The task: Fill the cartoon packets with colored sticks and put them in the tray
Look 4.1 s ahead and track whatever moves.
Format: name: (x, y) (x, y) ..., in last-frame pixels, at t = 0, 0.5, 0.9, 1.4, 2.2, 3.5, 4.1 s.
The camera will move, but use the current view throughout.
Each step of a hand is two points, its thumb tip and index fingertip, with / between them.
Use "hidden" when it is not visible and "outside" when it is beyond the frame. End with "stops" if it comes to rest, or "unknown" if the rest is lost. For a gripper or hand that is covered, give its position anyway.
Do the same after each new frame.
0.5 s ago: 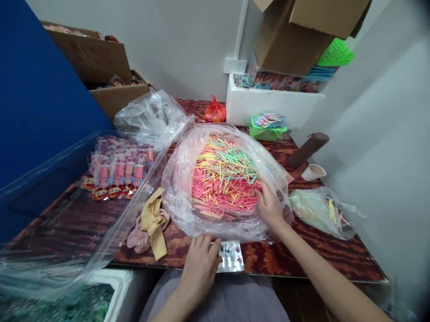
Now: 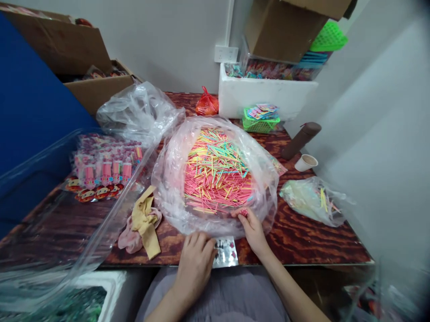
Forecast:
cartoon packet: (217, 252) (215, 257) (217, 244) (209, 232) (189, 233) (194, 252) (195, 245)
bunch of pink sticks: (242, 213) (238, 219) (244, 214) (242, 215) (237, 216) (205, 230) (228, 204)
left hand: (213, 248)/(216, 241) (212, 245)/(210, 248) (213, 231)/(214, 237) (205, 218)/(206, 221) (189, 210)/(190, 218) (196, 228)/(198, 240) (192, 228)/(198, 229)
right hand: (240, 214)/(235, 215) (236, 218)/(232, 220) (240, 215)/(238, 215) (238, 215)/(234, 217) (235, 215)/(230, 217) (203, 233)/(200, 242) (225, 198)/(223, 199)

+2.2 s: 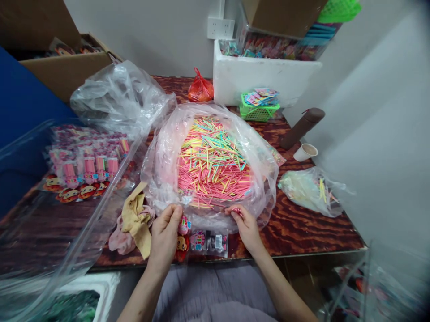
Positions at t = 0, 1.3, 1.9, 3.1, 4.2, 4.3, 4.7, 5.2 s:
cartoon packet: (183, 233) (189, 252) (190, 245) (186, 242) (174, 239) (175, 239) (182, 242) (174, 248)
bunch of pink sticks: (234, 211) (202, 229) (226, 201) (184, 228) (177, 232) (179, 231) (183, 235) (177, 239)
single pink stick: hidden hidden hidden hidden (220, 201) (215, 204) (178, 223) (168, 232)
left hand: (182, 209)/(183, 217) (190, 229)/(193, 240) (186, 228)/(193, 228) (180, 231)/(188, 227) (166, 232)/(175, 230) (166, 232)/(177, 229) (170, 230)/(179, 225) (166, 231)/(178, 227)
right hand: (232, 210)/(227, 213) (198, 234)/(194, 244) (221, 196)/(219, 196) (182, 226)/(184, 205) (221, 200)/(218, 202) (219, 199)/(219, 193) (191, 213)/(197, 207) (179, 215)/(183, 211)

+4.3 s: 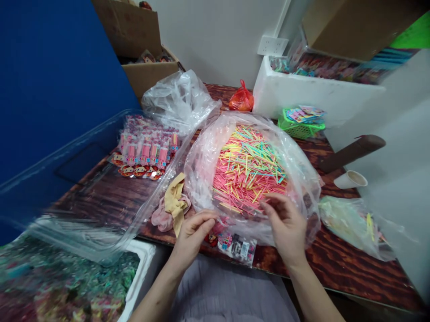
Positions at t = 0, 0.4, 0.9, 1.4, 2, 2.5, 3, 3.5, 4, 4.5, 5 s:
cartoon packet: (215, 229) (219, 234) (213, 236) (210, 240) (189, 216) (194, 211) (194, 205) (192, 214) stops
bunch of pink sticks: (219, 223) (222, 228) (216, 230) (214, 231) (191, 206) (194, 199) stops
single pink stick: (259, 207) (237, 214) (223, 220) (215, 227) hidden hidden hidden hidden hidden hidden hidden
bunch of pink and yellow sticks: hidden hidden hidden hidden hidden hidden hidden (270, 194) (259, 198) (271, 203) (266, 214)
left hand: (213, 220)/(220, 220) (215, 220)/(220, 218) (213, 220)/(219, 220) (212, 216)/(216, 219) (197, 198)/(192, 192) (193, 192)/(178, 178) (198, 195)/(187, 179) (226, 209)/(230, 201) (242, 217)/(247, 214) (241, 214)/(246, 212) (247, 214)/(252, 213)
right hand: (264, 204)/(265, 198) (250, 208)/(258, 204) (234, 207)/(238, 205) (219, 216)/(220, 220) (258, 206)/(253, 205) (256, 206)/(256, 199) (261, 202)/(257, 200) (267, 196)/(271, 205) (257, 206)/(255, 202) (264, 201)/(266, 206) (259, 203)/(259, 205)

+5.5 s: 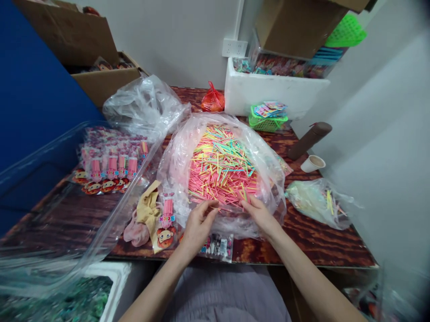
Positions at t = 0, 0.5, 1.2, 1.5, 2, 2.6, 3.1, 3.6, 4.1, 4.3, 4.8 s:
cartoon packet: (212, 246) (212, 246) (215, 243) (216, 239) (215, 224) (208, 227) (200, 234) (205, 237) (202, 232) (201, 232) (179, 235)
bunch of pink and yellow sticks: (245, 196) (237, 207) (241, 215) (242, 214) (243, 199) (251, 200) (244, 217) (234, 192) (209, 213) (204, 217) (178, 223)
left hand: (217, 209)/(220, 202) (230, 214)/(233, 200) (211, 236)/(218, 223) (212, 233)/(213, 237) (210, 212)/(211, 216) (204, 208)/(208, 210) (198, 216)/(202, 217) (207, 221)/(211, 221) (202, 219)/(206, 215) (200, 219)/(203, 215) (180, 227)/(182, 222)
right hand: (239, 202)/(240, 205) (231, 214)/(230, 215) (236, 215)/(233, 215) (238, 215)/(235, 215) (240, 201)/(240, 206) (247, 200)/(245, 204) (238, 218)/(234, 220) (233, 188)/(231, 188) (214, 203)/(211, 196) (210, 209)/(206, 207) (213, 219)/(208, 210)

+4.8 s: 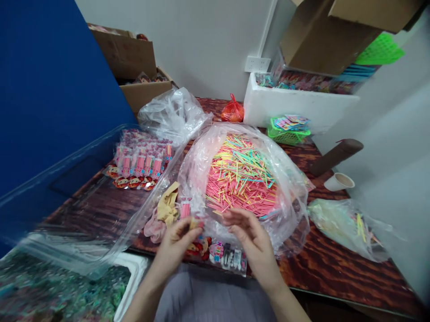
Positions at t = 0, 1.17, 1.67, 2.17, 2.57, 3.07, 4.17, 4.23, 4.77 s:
cartoon packet: (198, 236) (182, 224) stops
cartoon packet: (223, 255) (223, 255) (223, 255) (223, 255) (223, 255) (238, 258) (235, 228) stops
bunch of pink and yellow sticks: (197, 224) (185, 209) stops
bunch of mostly pink sticks: hidden (243, 198) (259, 216) (247, 234) (246, 235) (260, 224) stops
left hand: (201, 228)/(203, 223) (191, 276)/(189, 264) (225, 227)/(225, 213) (243, 205)/(248, 205) (242, 209)/(248, 206) (230, 249)/(230, 254) (223, 214)/(224, 218) (223, 214)/(223, 218) (220, 212)/(224, 212)
right hand: (235, 224)/(230, 215) (242, 204)/(240, 206) (251, 213)/(256, 222) (242, 232)/(242, 234) (243, 232)/(239, 237) (254, 225)/(251, 227) (254, 228)/(250, 231) stops

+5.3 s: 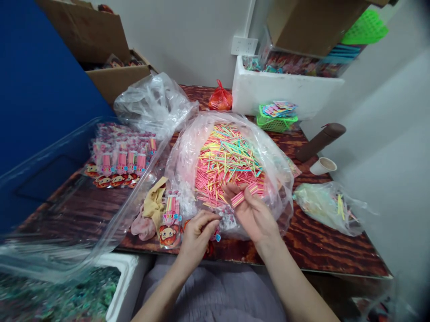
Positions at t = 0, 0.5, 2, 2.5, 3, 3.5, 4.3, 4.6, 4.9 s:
cartoon packet: (213, 240) (210, 232) (197, 247) (176, 217) (170, 216) (171, 220) stops
cartoon packet: hidden hidden hidden (195, 231) (195, 231) (208, 231) (214, 234) stops
bunch of mostly pink sticks: (245, 194) (218, 217) (205, 233) (176, 204) stops
bunch of mostly pink sticks: hidden hidden hidden hidden hidden (237, 194) (234, 206) (238, 197) (245, 184)
left hand: (218, 220)/(223, 221) (211, 221)/(215, 220) (199, 229)/(201, 227) (162, 207)/(150, 195) (174, 211)/(172, 200) (204, 228)/(207, 211) (230, 191)/(235, 192) (222, 189)/(223, 181) (245, 214)/(239, 199)
right hand: (247, 186)/(240, 190) (224, 210)/(221, 188) (213, 221)/(208, 219) (250, 196)/(245, 198) (227, 198)/(224, 195) (234, 195)/(236, 201) (232, 209)/(233, 210) (237, 199)/(235, 199) (241, 187)/(242, 187)

